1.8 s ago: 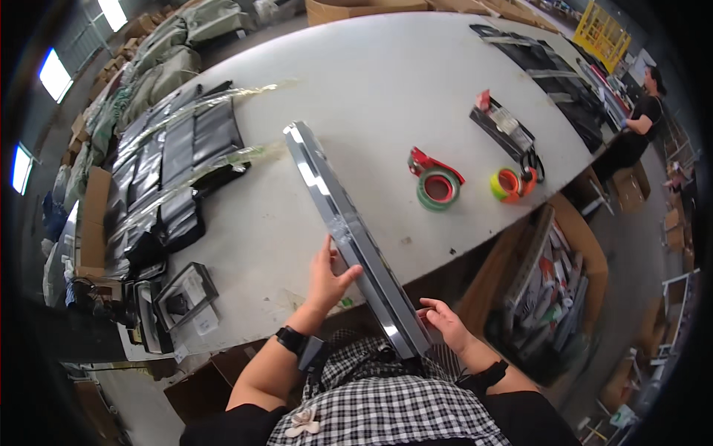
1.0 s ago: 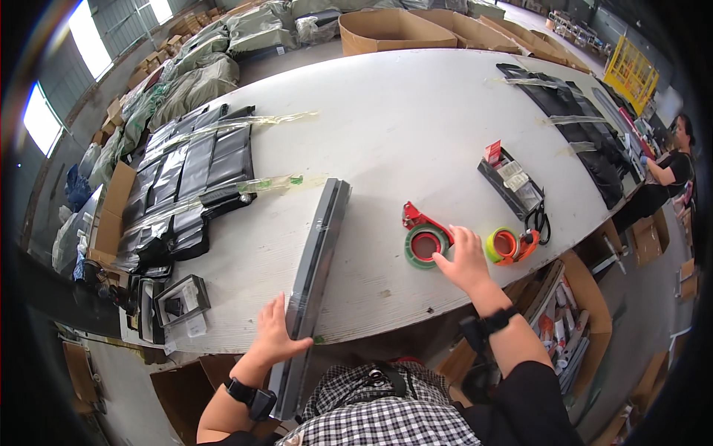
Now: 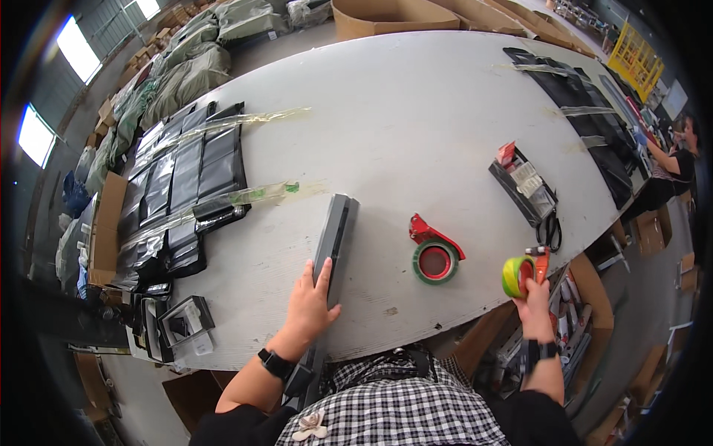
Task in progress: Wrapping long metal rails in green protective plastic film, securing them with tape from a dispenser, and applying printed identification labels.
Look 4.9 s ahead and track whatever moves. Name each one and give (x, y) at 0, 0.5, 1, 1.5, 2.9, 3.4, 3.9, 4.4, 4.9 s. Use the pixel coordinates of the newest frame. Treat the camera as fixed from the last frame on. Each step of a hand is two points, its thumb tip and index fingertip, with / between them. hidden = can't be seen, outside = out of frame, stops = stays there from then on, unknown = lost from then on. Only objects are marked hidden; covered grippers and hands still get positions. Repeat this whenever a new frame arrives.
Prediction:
bundle of long grey metal rails: (320, 292) (329, 310) (329, 303) (329, 303) (334, 310) (338, 309) (272, 246) (219, 195) (240, 70)
orange tape dispenser with yellow roll: (525, 274) (417, 321) (412, 326) (393, 330) (390, 323) (422, 331) (515, 348) (537, 366) (526, 361)
left hand: (339, 306)/(329, 257) (348, 337)/(345, 299) (301, 271)/(301, 276) (361, 314)/(361, 316) (365, 306)/(351, 267) (372, 298)/(344, 254) (335, 342)/(267, 206) unknown
right hand: (527, 284)/(538, 270) (420, 343)/(432, 300) (422, 349)/(418, 316) (403, 354)/(399, 328) (406, 346)/(390, 313) (427, 341)/(409, 309) (515, 352)/(511, 314) (538, 367)/(542, 330) (527, 362)/(534, 323)

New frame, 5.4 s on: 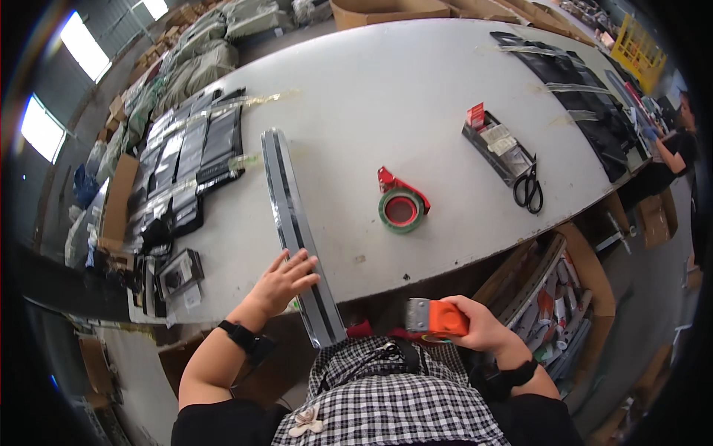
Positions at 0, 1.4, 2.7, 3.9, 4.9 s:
bundle of long grey metal rails: (296, 236) (299, 238) (320, 241) (309, 249) (284, 186)
orange tape dispenser with yellow roll: (437, 319) (364, 333) (417, 325) (457, 222) (455, 243)
left hand: (300, 289)/(319, 281) (303, 349)/(294, 325) (339, 312)/(365, 303) (351, 359)/(377, 341) (255, 87)/(265, 93)
right hand: (445, 338)/(439, 305) (379, 333)/(364, 314) (448, 329)/(431, 304) (430, 261)/(446, 247) (444, 266)/(451, 256)

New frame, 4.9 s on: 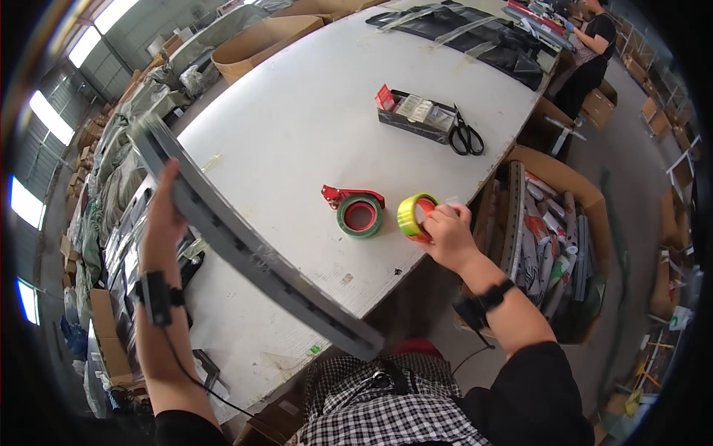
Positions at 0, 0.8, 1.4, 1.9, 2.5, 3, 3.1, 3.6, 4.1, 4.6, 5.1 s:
bundle of long grey metal rails: (243, 248) (336, 262) (336, 262) (343, 253) (339, 260) (332, 262) (333, 266) (322, 259) (320, 254) (347, 242) (364, 241)
orange tape dispenser with yellow roll: (422, 217) (462, 333) (447, 284) (406, 363) (423, 374) (459, 229) (443, 208) (437, 184) stops
long green plastic sleeve: hidden hidden hidden hidden hidden hidden hidden (532, 325) (532, 325) (538, 318) (535, 306)
left hand: (174, 166)/(186, 169) (428, 360)/(429, 361) (404, 350)/(400, 345) (396, 310)/(422, 282) (396, 311)/(419, 285) (414, 339)/(428, 299) (435, 339)/(445, 312) (441, 322)/(441, 312) (408, 320)/(417, 301) (384, 324)/(392, 316) (388, 325)/(394, 314)
right hand: (424, 243)/(426, 231) (496, 300)/(479, 298) (458, 262)/(439, 270) (410, 374)/(395, 356) (434, 400)/(421, 357) (444, 252)/(456, 232) (434, 232)/(439, 211) (436, 305)/(418, 315) (431, 306)/(400, 322) (481, 321)/(481, 316) (528, 313)/(527, 316)

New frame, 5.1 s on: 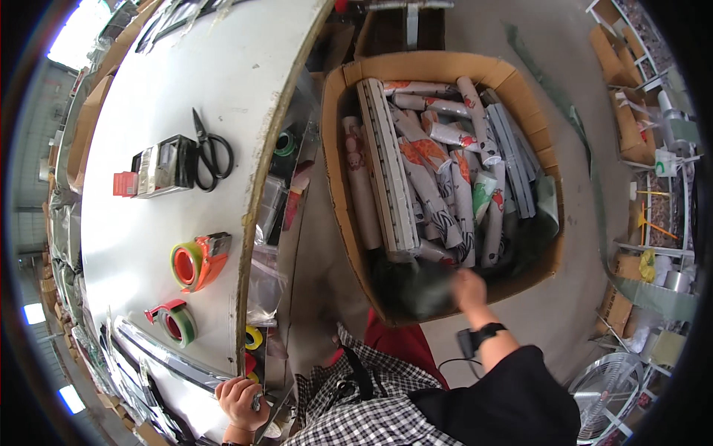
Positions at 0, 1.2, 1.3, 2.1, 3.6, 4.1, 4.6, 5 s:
bundle of long grey metal rails: (178, 366) (167, 358) (167, 358) (183, 355) (288, 394) (255, 381) (220, 372) hidden
long green plastic sleeve: (457, 279) (133, 393) (137, 391) (140, 355) (143, 338) (147, 313) (138, 319) (159, 335)
left hand: (260, 399)/(258, 390) (171, 393)/(155, 382) (180, 392)/(163, 379) (199, 366)/(174, 353) (214, 383)/(211, 379) (217, 380)/(213, 377) (210, 379)/(208, 372) (276, 414)/(276, 405)
right hand: (456, 279)/(457, 280) (227, 421)/(232, 412) (232, 421)/(238, 413) (241, 404)/(225, 352) (371, 440)/(357, 407) outside/(324, 403) (200, 366)/(192, 336) (289, 401)/(278, 389)

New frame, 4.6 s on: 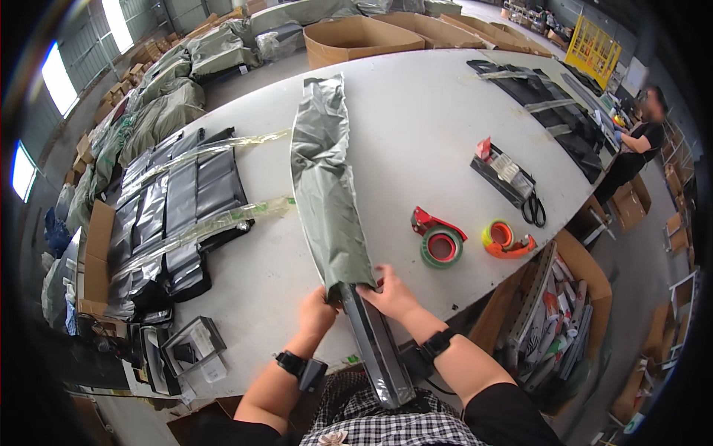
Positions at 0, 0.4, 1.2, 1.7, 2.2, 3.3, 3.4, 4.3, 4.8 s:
long green plastic sleeve: (329, 190) (351, 226) (336, 156) (336, 156) (336, 156) (342, 216) (333, 218) (340, 223) (331, 197)
red printed label card: hidden hidden (481, 150) (476, 143) (458, 271) hidden hidden hidden hidden
small white packet: hidden hidden hidden (509, 196) (469, 271) hidden hidden hidden hidden
left hand: (332, 301)/(340, 295) (361, 380)/(363, 372) (475, 161)/(468, 148) (463, 144)/(460, 145) (445, 269)/(442, 271) (377, 346)/(381, 336) (372, 348)/(376, 338) (314, 341)/(317, 329) (329, 299)/(324, 295)
right hand: (365, 286)/(387, 262) (411, 374)/(406, 360) (514, 193)/(515, 196) (518, 192)/(520, 196) (482, 279)/(483, 275) (386, 313)/(377, 310) (365, 356)/(362, 349) (434, 350)/(431, 346) (385, 276)/(391, 276)

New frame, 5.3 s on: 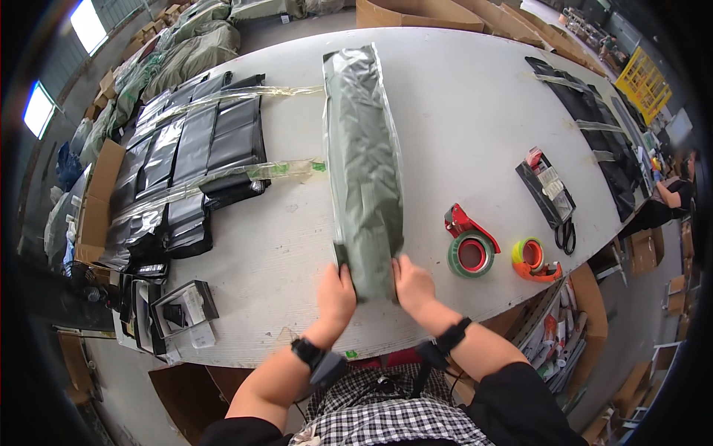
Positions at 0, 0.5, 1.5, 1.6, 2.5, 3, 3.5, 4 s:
red tape dispenser with green roll: (470, 244) (470, 244) (470, 244) (468, 237) (417, 397) (444, 389) (486, 362) hidden
long green plastic sleeve: (364, 173) (383, 270) (381, 268) (389, 269) (386, 273) (386, 273) (386, 273) (376, 265)
left hand: (345, 267)/(340, 276) (368, 420)/(371, 412) (397, 404)/(400, 401) (401, 405)/(404, 401) (377, 387)/(396, 383) (380, 390)/(391, 393) (328, 388)/(339, 398) (390, 369)/(387, 357)
right hand: (392, 262)/(400, 269) (423, 404)/(424, 397) (469, 257)/(495, 226) (472, 244)/(485, 224) (438, 394)/(425, 379) (462, 388)/(447, 378) (503, 363)/(491, 350) (407, 367)/(401, 350)

